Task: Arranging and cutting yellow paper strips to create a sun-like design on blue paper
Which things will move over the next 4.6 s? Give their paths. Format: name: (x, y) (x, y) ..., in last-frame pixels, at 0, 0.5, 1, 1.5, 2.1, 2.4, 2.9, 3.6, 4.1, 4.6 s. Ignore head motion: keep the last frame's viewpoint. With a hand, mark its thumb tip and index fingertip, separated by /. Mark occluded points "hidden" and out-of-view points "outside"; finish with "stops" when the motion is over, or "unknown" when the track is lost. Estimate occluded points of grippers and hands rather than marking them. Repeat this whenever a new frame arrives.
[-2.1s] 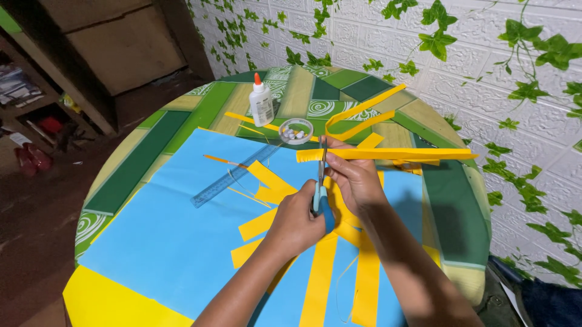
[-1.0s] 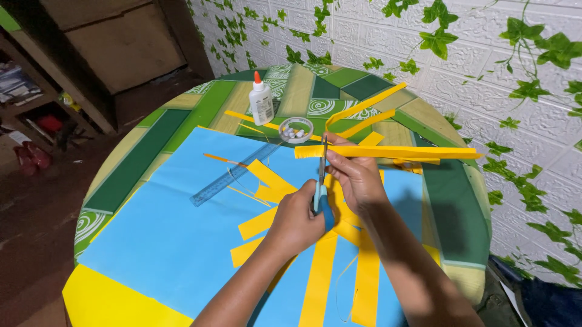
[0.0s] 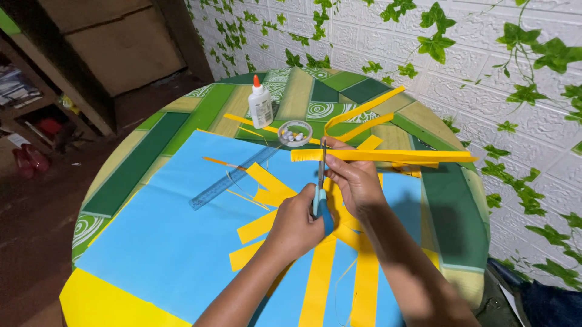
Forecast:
right hand: (327, 158)/(327, 149) (327, 159)/(327, 149) (328, 159)/(327, 150) (327, 158)/(328, 154) (327, 159)/(327, 152) (325, 158)/(324, 148) (325, 159)/(325, 149) (327, 156)/(329, 159) stops

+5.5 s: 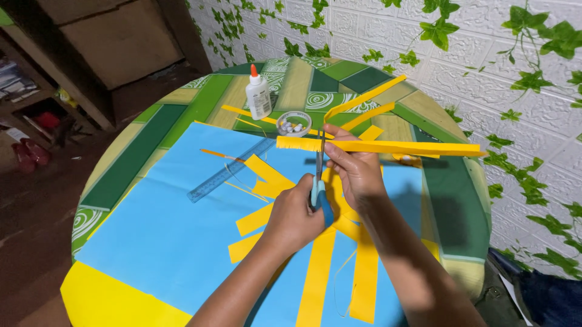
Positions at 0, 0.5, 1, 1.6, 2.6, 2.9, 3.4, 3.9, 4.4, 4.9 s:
folded yellow paper strip: (380, 147) (378, 146) (375, 145) (371, 143) (369, 144) (372, 144) (372, 145) (370, 144) stops

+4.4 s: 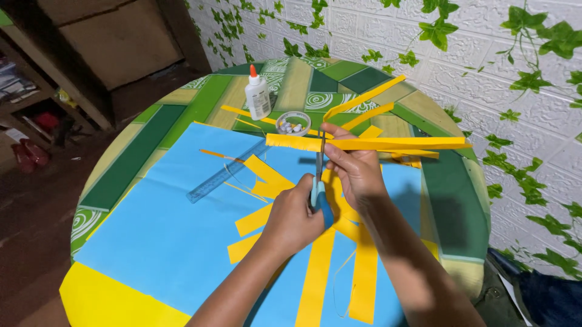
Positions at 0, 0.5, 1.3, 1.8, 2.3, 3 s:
right hand: (327, 146)/(330, 147) (326, 147)/(326, 144) (326, 145)/(327, 142) (326, 145)/(327, 141) (326, 144)/(326, 136) (337, 138)/(336, 129)

